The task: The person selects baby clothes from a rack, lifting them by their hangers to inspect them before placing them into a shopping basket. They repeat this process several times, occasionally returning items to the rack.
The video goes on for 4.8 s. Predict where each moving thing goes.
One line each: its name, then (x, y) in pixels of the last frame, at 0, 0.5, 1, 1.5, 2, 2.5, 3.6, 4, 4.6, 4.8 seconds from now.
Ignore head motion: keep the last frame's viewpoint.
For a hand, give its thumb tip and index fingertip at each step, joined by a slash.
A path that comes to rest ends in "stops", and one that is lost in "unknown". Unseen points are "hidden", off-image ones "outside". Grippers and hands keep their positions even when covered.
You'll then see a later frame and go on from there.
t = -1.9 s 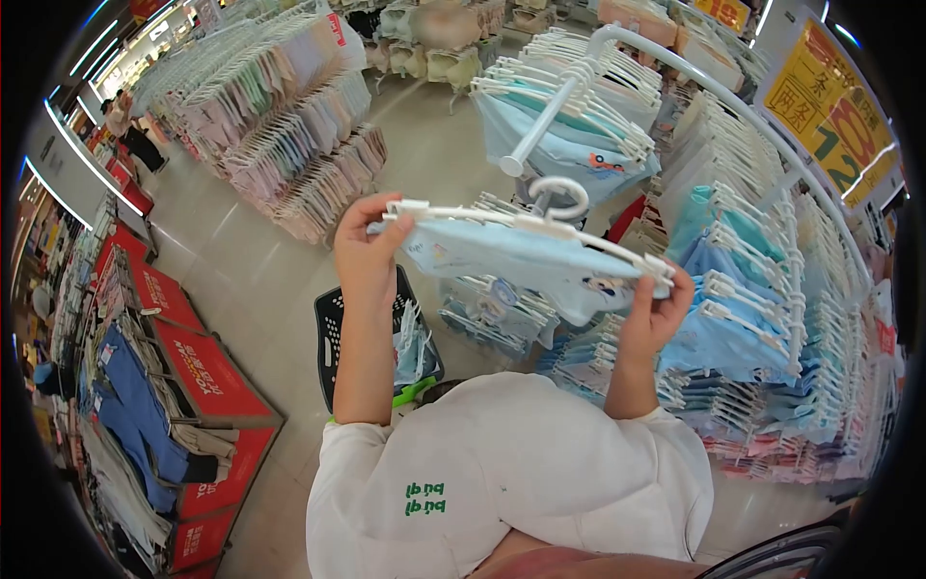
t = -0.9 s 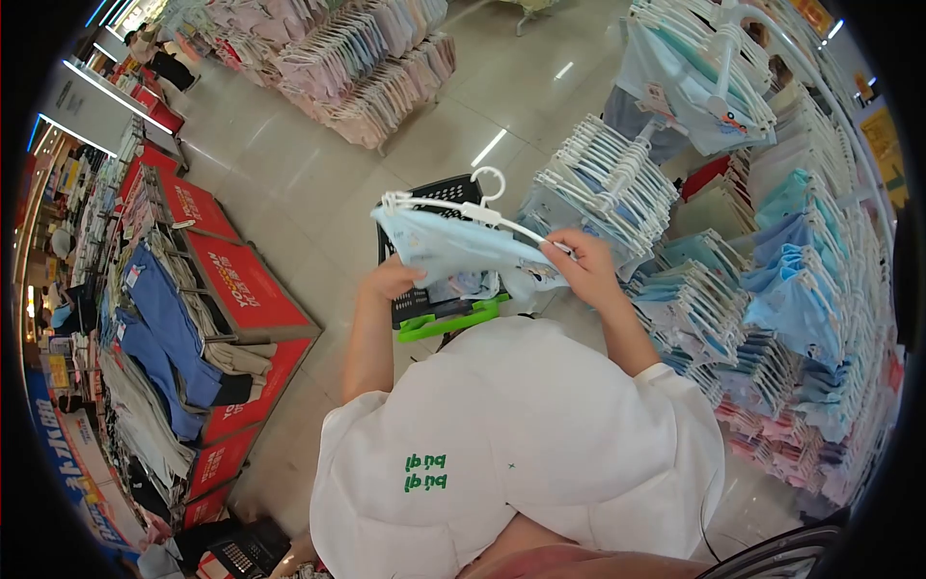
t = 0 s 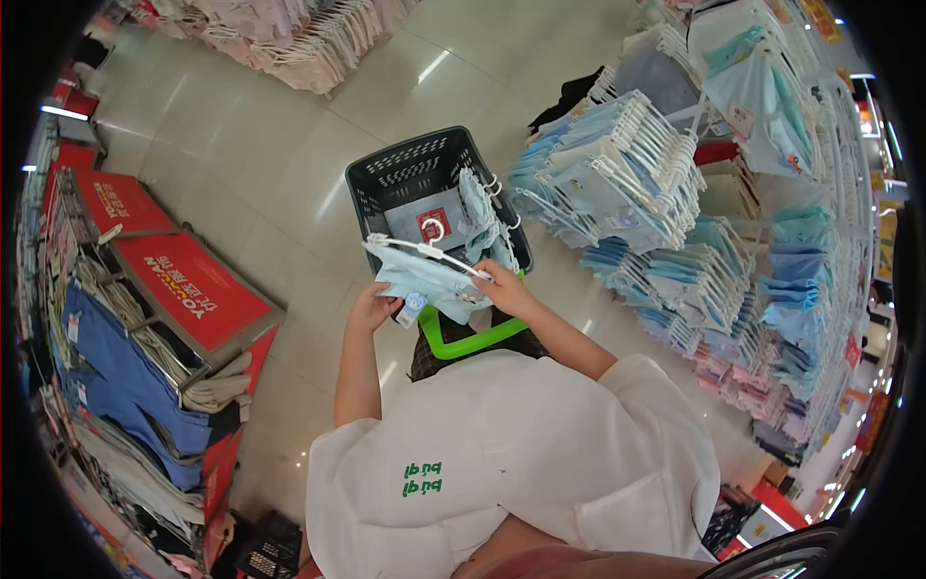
light blue cartoon mouse briefs on hanger: (430, 278) (450, 203) (462, 189) (468, 203) stops
light blue orange-car briefs on hanger: (764, 116) (764, 116) (764, 116) (764, 116) (764, 116) (768, 128) (769, 195) (754, 269) (785, 265) (731, 291)
left hand: (387, 285)/(392, 277) (411, 235)/(408, 232) (419, 285)/(422, 283) (438, 261)/(441, 266) (647, 207)/(640, 194) (802, 130)/(822, 119) (820, 214)/(827, 204) (807, 248)/(820, 239) (831, 269)/(848, 267) (770, 300)/(795, 302)
right hand: (474, 282)/(475, 272) (482, 203)/(481, 198) (466, 205)/(470, 201) (536, 254)/(539, 255) (610, 335)/(611, 339) (649, 338)/(647, 343) (763, 316)/(765, 300) (792, 332)/(821, 313) (807, 327)/(822, 312) (765, 333)/(773, 319)

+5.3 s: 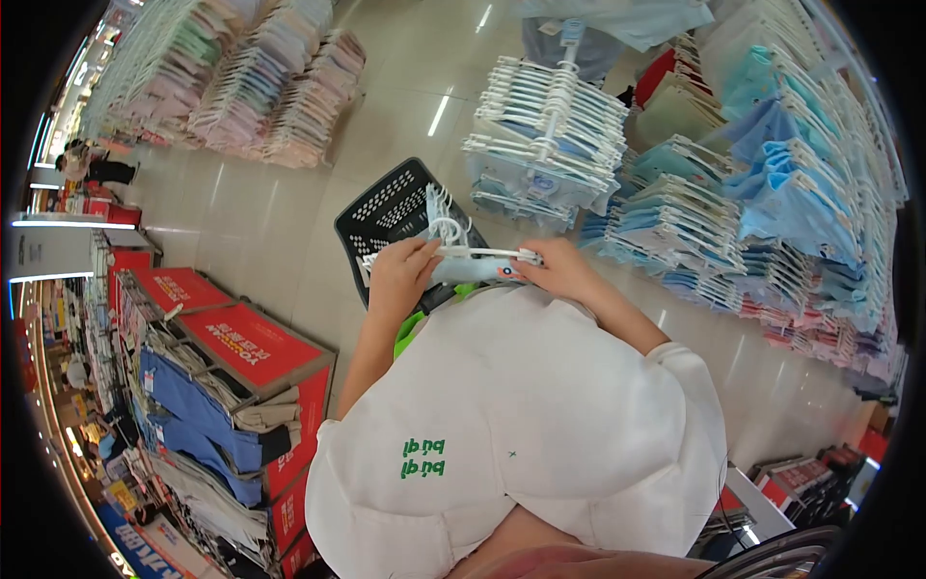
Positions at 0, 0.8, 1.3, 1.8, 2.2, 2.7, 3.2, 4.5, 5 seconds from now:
black shopping basket with green handle: (402, 232) (402, 232) (402, 232) (398, 242) (414, 250) stops
light blue orange-car briefs on hanger: (463, 268) (378, 288) (388, 269) (429, 210) (424, 205) (429, 201) (436, 220) stops
left hand: (438, 260)/(437, 243) (377, 292)/(364, 281) (355, 270)/(355, 266) (372, 316)/(363, 305) (390, 306)/(367, 305) (378, 301)/(370, 298) (392, 192)/(388, 180) outside (413, 335)/(406, 322)
right hand: (515, 262)/(520, 262) (391, 296)/(396, 303) (403, 264)/(406, 256) (426, 203)/(430, 192) (424, 202)/(428, 187) (422, 215)/(432, 208) (455, 190)/(466, 201) (703, 33)/(718, 23) (508, 251)/(506, 236)

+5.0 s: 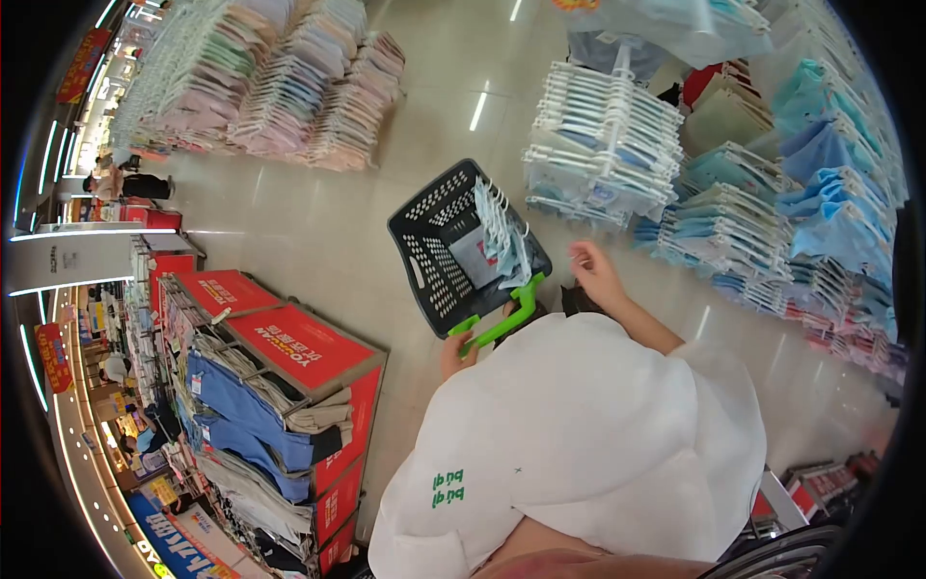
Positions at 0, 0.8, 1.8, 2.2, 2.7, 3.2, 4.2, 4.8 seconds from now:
light blue cartoon mouse briefs on hanger: hidden (474, 203) (480, 236) (632, 211) (690, 86) (670, 4) outside outside
light blue orange-car briefs on hanger: (492, 224) (481, 208) (475, 240) (590, 232) (556, 214) (617, 131) (666, 81) (650, 56)
left hand: (475, 345)/(468, 332) (431, 375)/(435, 372) (432, 247)/(408, 216) (530, 222)/(517, 205) (477, 174)/(457, 164) (531, 60)/(511, 44) outside (570, 15)/outside
right hand: (572, 265)/(570, 250) (473, 219)/(487, 220) (539, 252)/(536, 236) (696, 258)/(695, 240) (759, 135)/(762, 123) (731, 9)/outside (790, 94)/(792, 80) (759, 53)/(762, 35)

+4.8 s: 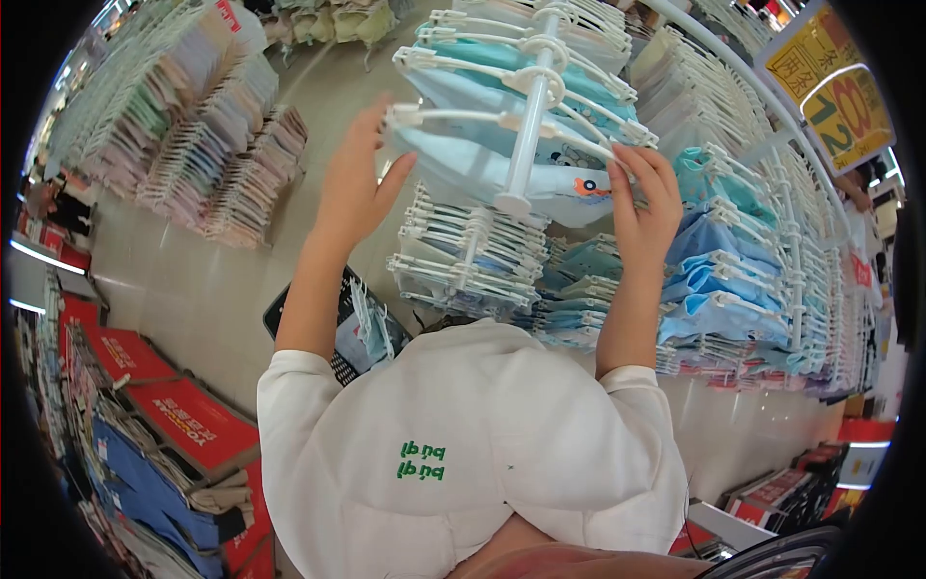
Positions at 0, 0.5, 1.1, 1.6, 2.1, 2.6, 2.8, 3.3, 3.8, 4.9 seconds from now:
black shopping basket with green handle: (344, 321) (336, 344) (336, 362) (348, 363) stops
light blue cartoon mouse briefs on hanger: (368, 318) (368, 318) (368, 318) (356, 312) (332, 297) (340, 347) (417, 360) (525, 342) (491, 212) (503, 159)
light blue cartoon mouse briefs on hanger: (375, 323) (375, 323) (375, 323) (361, 309) (338, 294) (335, 328) (407, 342) (432, 344) (436, 345) (502, 265)
left hand: (409, 151)/(394, 102) (348, 413)/(350, 424) (364, 427)/(369, 423) (295, 481)/(296, 477) (325, 499)/(322, 492) (266, 372)/(233, 347) (342, 355)/(320, 336) (346, 352)/(325, 347) (327, 337)/(290, 310) (425, 196)/(397, 170)
right hand: (616, 166)/(621, 146) (483, 354)/(488, 349) (363, 369)/(370, 362) (359, 325)/(367, 317) (343, 311)/(349, 306) (393, 355)/(398, 337) (490, 372)/(492, 352) (590, 341)/(585, 335) (617, 225)/(619, 213) (611, 289)/(620, 252)

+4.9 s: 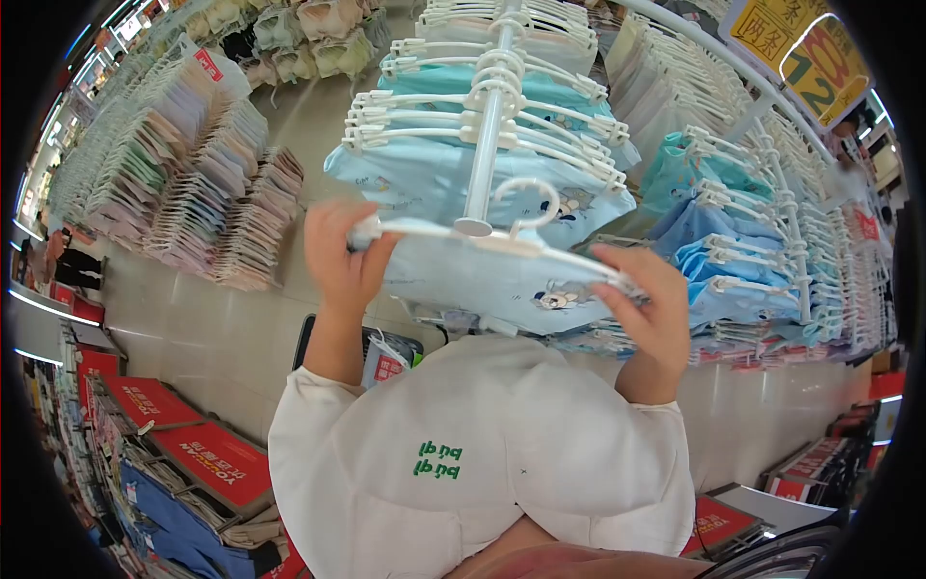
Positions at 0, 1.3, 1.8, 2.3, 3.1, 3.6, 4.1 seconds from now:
black shopping basket with green handle: (373, 353) (373, 353) (360, 413) (368, 388) stops
light blue cartoon mouse briefs on hanger: (492, 282) (479, 191) stops
light blue cartoon mouse briefs on hanger: (388, 365) (388, 365) (388, 365) (398, 359) (345, 373) (511, 401) (534, 338)
left hand: (401, 229)/(371, 207) (383, 411)/(379, 419) (411, 436)/(428, 442) (363, 489)/(369, 489) (317, 434)/(297, 419) (424, 392)/(417, 377) (398, 286)/(394, 265)
right hand: (598, 293)/(602, 255) (533, 369)/(538, 367) (449, 404)/(459, 402) (411, 363)/(414, 356) (388, 385)/(389, 377) (581, 404)/(577, 394) (639, 321)/(647, 311)

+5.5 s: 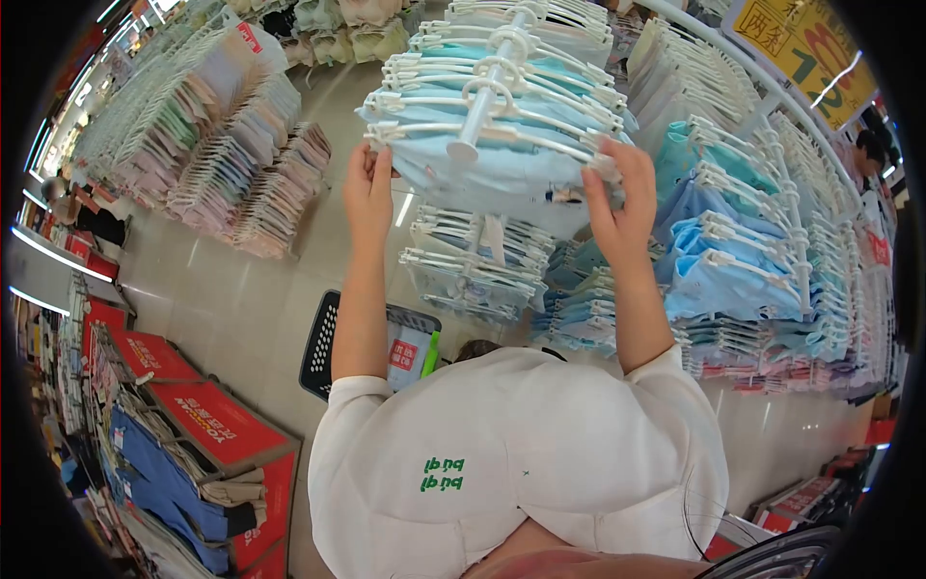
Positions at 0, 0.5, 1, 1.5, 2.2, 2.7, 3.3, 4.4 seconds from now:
black shopping basket with green handle: (373, 347) (370, 360) (368, 366) (350, 374) (345, 365) (334, 338) (327, 313) (307, 286)
left hand: (385, 152)/(380, 142) (415, 412)/(408, 417) (416, 410)/(424, 423) (383, 435)/(384, 451) (373, 431)/(366, 436) (341, 406)/(337, 410) (319, 374)/(316, 375) (406, 275)/(402, 266)
right hand: (585, 178)/(592, 149) (532, 389)/(527, 378) (455, 414)/(434, 399) (401, 421)/(396, 415) (388, 421)/(388, 414) (393, 380)/(384, 358) (508, 294)/(507, 280) (506, 296)/(508, 287)

